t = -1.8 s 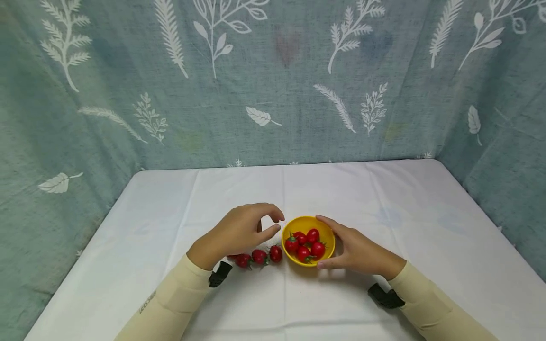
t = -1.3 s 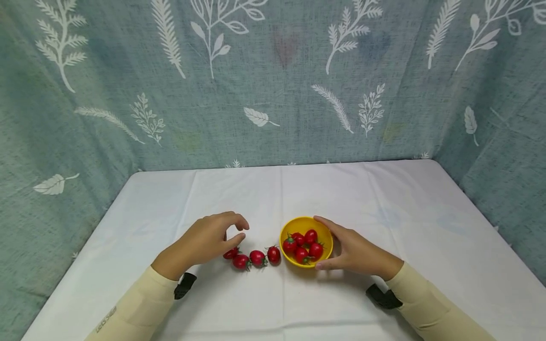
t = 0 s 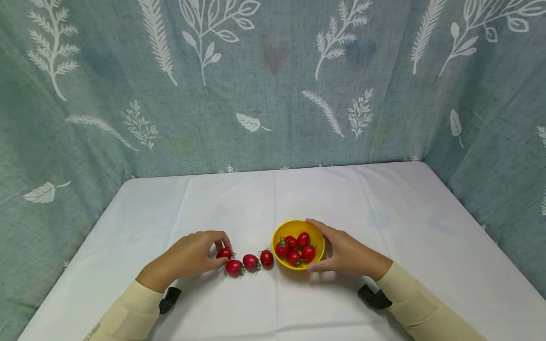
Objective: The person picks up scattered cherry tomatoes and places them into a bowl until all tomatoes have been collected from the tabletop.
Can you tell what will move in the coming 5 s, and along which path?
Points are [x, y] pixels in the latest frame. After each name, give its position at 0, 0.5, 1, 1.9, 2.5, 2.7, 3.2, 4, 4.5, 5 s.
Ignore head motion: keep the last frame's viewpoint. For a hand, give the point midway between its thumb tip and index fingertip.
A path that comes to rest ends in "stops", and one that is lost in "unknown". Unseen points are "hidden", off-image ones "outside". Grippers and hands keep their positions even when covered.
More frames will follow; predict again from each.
red cherry tomato: [224, 254] [230, 243] [253, 233] [280, 238] [282, 242] stops
left hand: [217, 256] [226, 243] [247, 234] [273, 237] [276, 242] [277, 244] [276, 244] [256, 235] [255, 251] [258, 258]

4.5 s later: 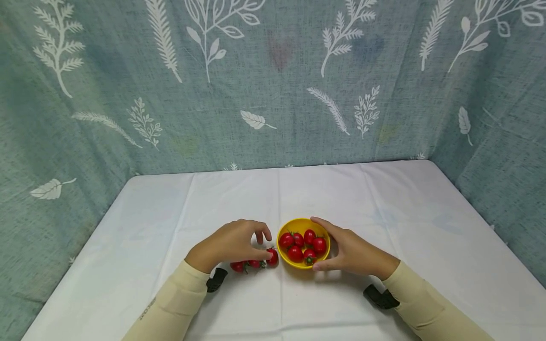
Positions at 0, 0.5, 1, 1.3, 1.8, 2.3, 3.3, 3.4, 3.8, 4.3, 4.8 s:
red cherry tomato: [272, 256] [271, 256] [269, 254] [270, 249] [271, 240] [271, 232] [292, 238] [295, 240] [302, 240] [304, 242] [304, 244]
left hand: [259, 250] [263, 256] [262, 256] [261, 251] [262, 242] [264, 235] [283, 238] [286, 239] [293, 242] stops

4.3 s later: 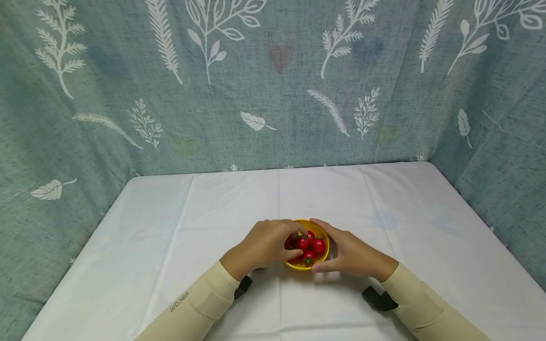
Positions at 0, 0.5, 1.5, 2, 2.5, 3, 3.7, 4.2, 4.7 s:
red cherry tomato: [238, 266] [238, 266] [238, 266] [238, 264] [239, 265] [243, 261] [265, 241] [285, 230] [296, 229]
left hand: [293, 244] [289, 244] [232, 262] [229, 266] [230, 267] [234, 263] [256, 244] [276, 232] [288, 230]

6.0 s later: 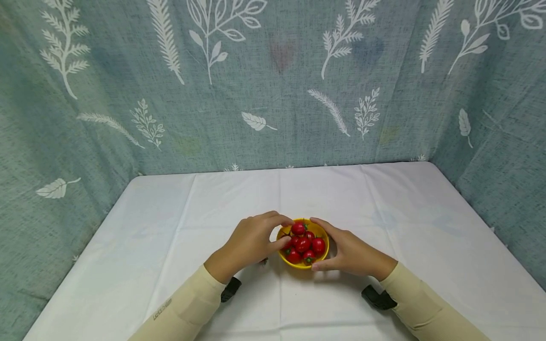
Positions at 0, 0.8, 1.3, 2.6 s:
red cherry tomato: [263, 260] [263, 260] [261, 255] [269, 238]
left hand: [281, 233] [250, 251] [252, 257] [260, 241]

